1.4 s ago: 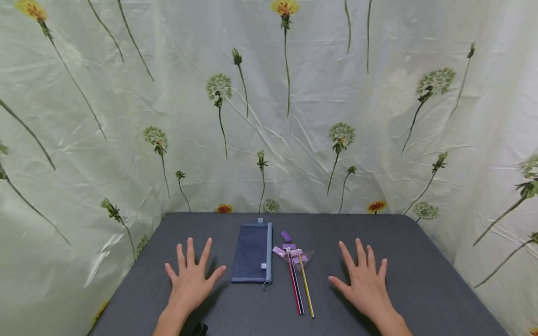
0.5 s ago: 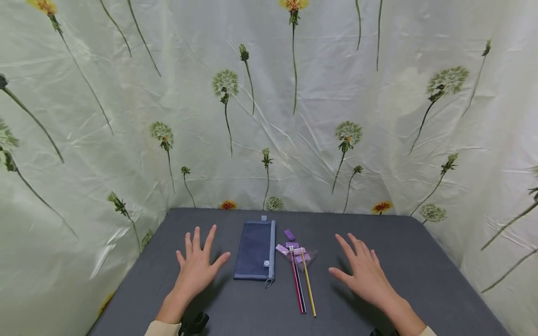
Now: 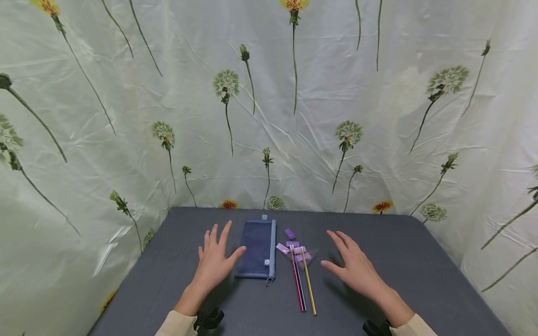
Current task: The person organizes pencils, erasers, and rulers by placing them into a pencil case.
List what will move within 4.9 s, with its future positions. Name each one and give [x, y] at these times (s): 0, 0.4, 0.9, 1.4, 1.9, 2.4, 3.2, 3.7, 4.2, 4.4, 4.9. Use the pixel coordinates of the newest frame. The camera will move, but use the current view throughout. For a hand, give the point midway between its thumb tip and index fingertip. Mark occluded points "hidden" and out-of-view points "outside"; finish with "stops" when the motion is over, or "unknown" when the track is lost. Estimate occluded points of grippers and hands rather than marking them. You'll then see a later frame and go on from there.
blue mesh pencil case: [256, 249] [256, 249] [256, 249] [256, 249] [256, 242] [257, 239] [262, 240] [257, 240] [259, 239] [262, 239] [265, 239]
clear triangular ruler: [307, 256] [307, 256] [307, 256] [307, 256] [307, 256] [302, 256] [302, 257] [300, 254] [299, 249] [297, 245] [295, 240]
left hand: [234, 236] [248, 240] [262, 245] [271, 248] [267, 254] [264, 254] [255, 245] [245, 241] [247, 241] [249, 241] [253, 242]
right hand: [323, 248] [316, 247] [309, 249] [305, 251] [301, 252] [300, 255] [305, 256] [307, 255] [308, 250] [307, 248] [305, 243]

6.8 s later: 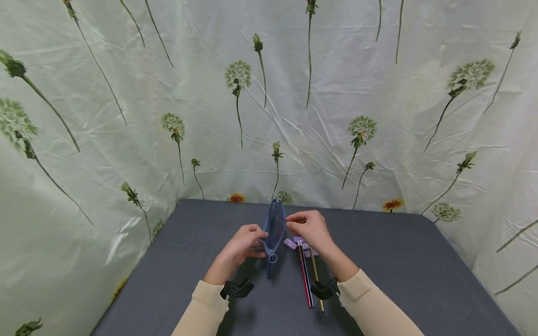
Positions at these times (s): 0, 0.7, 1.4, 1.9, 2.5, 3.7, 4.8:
right hand: [285, 224] [291, 225] [302, 230] [304, 248] [310, 264] [309, 269] [311, 259]

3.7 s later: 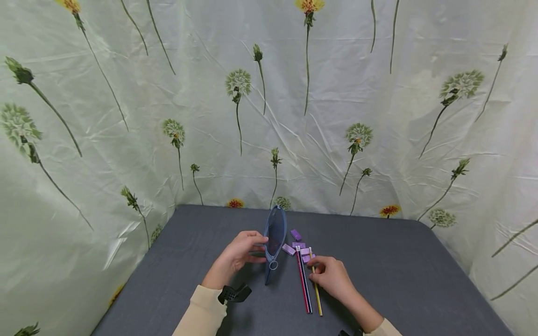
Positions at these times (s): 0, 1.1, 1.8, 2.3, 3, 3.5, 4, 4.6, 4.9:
yellow pencil: [315, 281] [315, 275] [314, 265] [310, 257] [295, 242] [289, 236] [285, 235] [281, 236] [278, 237]
right hand: [308, 273] [309, 263] [309, 254] [304, 246] [289, 231] [284, 227] [279, 226] [275, 228] [273, 229]

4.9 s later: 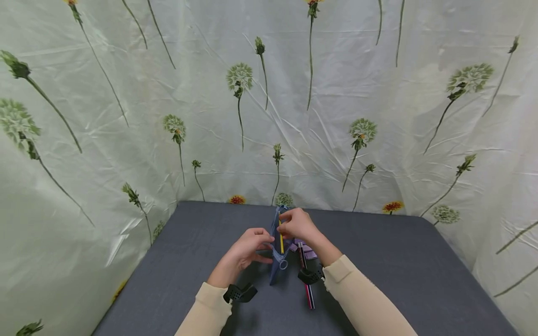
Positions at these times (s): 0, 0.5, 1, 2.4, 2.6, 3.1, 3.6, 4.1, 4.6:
right hand: [275, 226] [276, 223] [291, 218] [303, 259] [301, 264] [299, 270] stops

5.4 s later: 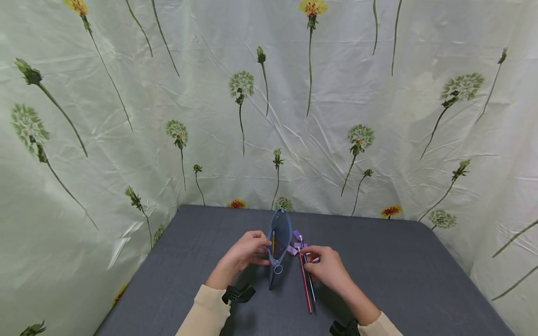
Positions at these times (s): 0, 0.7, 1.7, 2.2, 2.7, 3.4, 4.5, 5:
dark blue striped pencil: [308, 269] [307, 251] [291, 237] [287, 237] [282, 239] [278, 239] hidden hidden
right hand: [301, 261] [302, 244] [284, 231] [280, 230] [276, 231] [277, 232] [300, 239] [298, 259]

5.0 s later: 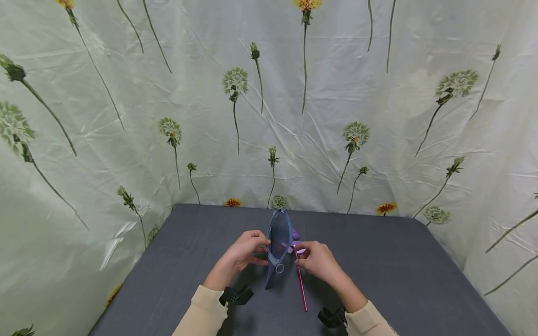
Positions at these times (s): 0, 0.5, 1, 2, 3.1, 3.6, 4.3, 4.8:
red pencil: [300, 279] [301, 279] [299, 279] [301, 275] [303, 258] [298, 248] [284, 241] [282, 242]
right hand: [293, 258] [291, 268] [290, 273] [292, 268] [296, 250] [292, 240] [277, 232] [276, 232]

